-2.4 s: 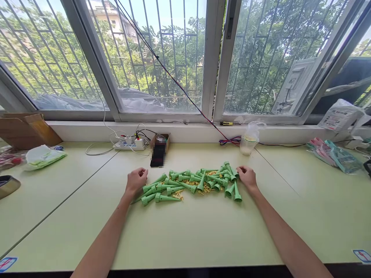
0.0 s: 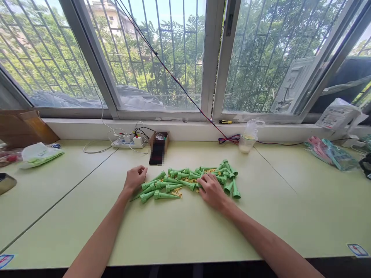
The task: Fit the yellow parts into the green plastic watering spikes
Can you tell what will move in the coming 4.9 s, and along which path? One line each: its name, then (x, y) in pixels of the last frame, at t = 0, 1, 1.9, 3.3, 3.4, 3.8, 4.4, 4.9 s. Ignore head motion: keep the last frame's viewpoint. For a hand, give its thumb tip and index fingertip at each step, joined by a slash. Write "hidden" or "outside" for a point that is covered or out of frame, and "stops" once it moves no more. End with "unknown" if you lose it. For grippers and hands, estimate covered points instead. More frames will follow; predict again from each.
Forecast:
green plastic watering spike: (201, 177) (197, 177) (187, 172) (184, 167) stops
left hand: (147, 169)/(147, 173) (164, 166)/(164, 165) (191, 180)/(194, 174) (188, 172)/(187, 163) (188, 172)/(188, 164) (189, 172)/(189, 164) (181, 168)/(183, 162) (182, 166)/(184, 162)
right hand: (202, 187)/(197, 185) (204, 182)/(198, 180) (196, 195)/(195, 196) (198, 191)/(196, 194) (199, 191)/(197, 193) (197, 193)/(192, 193) (197, 190)/(197, 194) (191, 198)/(189, 202)

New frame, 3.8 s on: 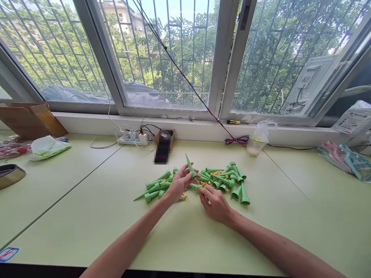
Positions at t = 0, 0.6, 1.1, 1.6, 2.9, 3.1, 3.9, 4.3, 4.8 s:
green plastic watering spike: (191, 167) (188, 166) (188, 166) (189, 167) (190, 167) (192, 168) (199, 173) (199, 173) (197, 171)
small yellow plastic valve: hidden hidden hidden hidden hidden (198, 183) (204, 179) (205, 179) (202, 178)
left hand: (194, 172)/(195, 163) (187, 167)/(188, 161) (187, 165)/(189, 162) (187, 167)/(190, 164) (193, 172)/(190, 163) (196, 175)/(192, 165) (203, 186)/(206, 181) (202, 185)/(202, 176) (198, 178)/(196, 171)
right hand: (202, 194)/(197, 193) (202, 190)/(201, 195) (196, 199)/(194, 202) (188, 203)/(184, 203) (197, 198)/(184, 197) (205, 187)/(197, 183) (206, 181)/(202, 181) (209, 179)/(204, 179) (205, 180)/(203, 181)

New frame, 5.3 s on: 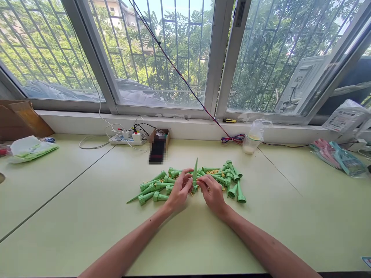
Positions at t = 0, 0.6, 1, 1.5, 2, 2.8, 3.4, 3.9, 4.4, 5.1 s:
left hand: (194, 178)/(195, 172) (195, 180)/(195, 173) (195, 180)/(196, 173) (196, 181)/(197, 174) (196, 181)/(198, 174) (196, 182)/(199, 175) (196, 182)/(199, 175) (192, 178)/(196, 171) (194, 182)/(197, 173) (197, 186)/(199, 174)

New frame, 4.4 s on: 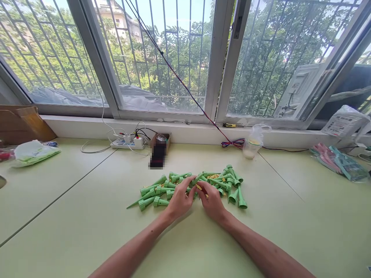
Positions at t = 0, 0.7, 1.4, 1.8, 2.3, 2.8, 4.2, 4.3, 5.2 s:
green plastic watering spike: (197, 179) (196, 183) (197, 184) (197, 182) (196, 181) (195, 183) (197, 190) stops
left hand: (195, 187)/(198, 178) (198, 191)/(200, 179) (199, 191)/(202, 182) (194, 184)/(201, 179) (192, 177)/(194, 179) (194, 179)/(196, 181) (197, 184)/(198, 179) stops

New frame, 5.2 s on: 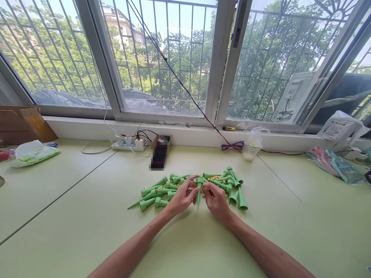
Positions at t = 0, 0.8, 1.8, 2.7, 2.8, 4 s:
green plastic watering spike: (199, 192) (199, 191) (198, 189) (199, 185) stops

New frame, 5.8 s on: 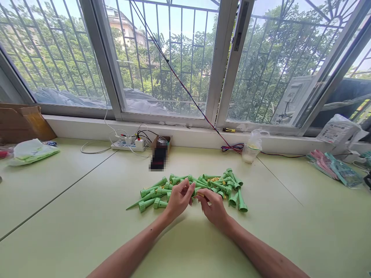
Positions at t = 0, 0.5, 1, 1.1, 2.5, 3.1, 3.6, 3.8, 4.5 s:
green plastic watering spike: (194, 191) (195, 190) (197, 189) (197, 189) (199, 184) (197, 187) stops
left hand: (195, 185)/(188, 195) (195, 185)/(189, 194) (196, 186)/(191, 194) (196, 186)/(191, 193) (199, 190)/(199, 184) (200, 191)/(203, 185) (195, 180)/(192, 195) (196, 181)/(191, 202) (198, 183)/(198, 202)

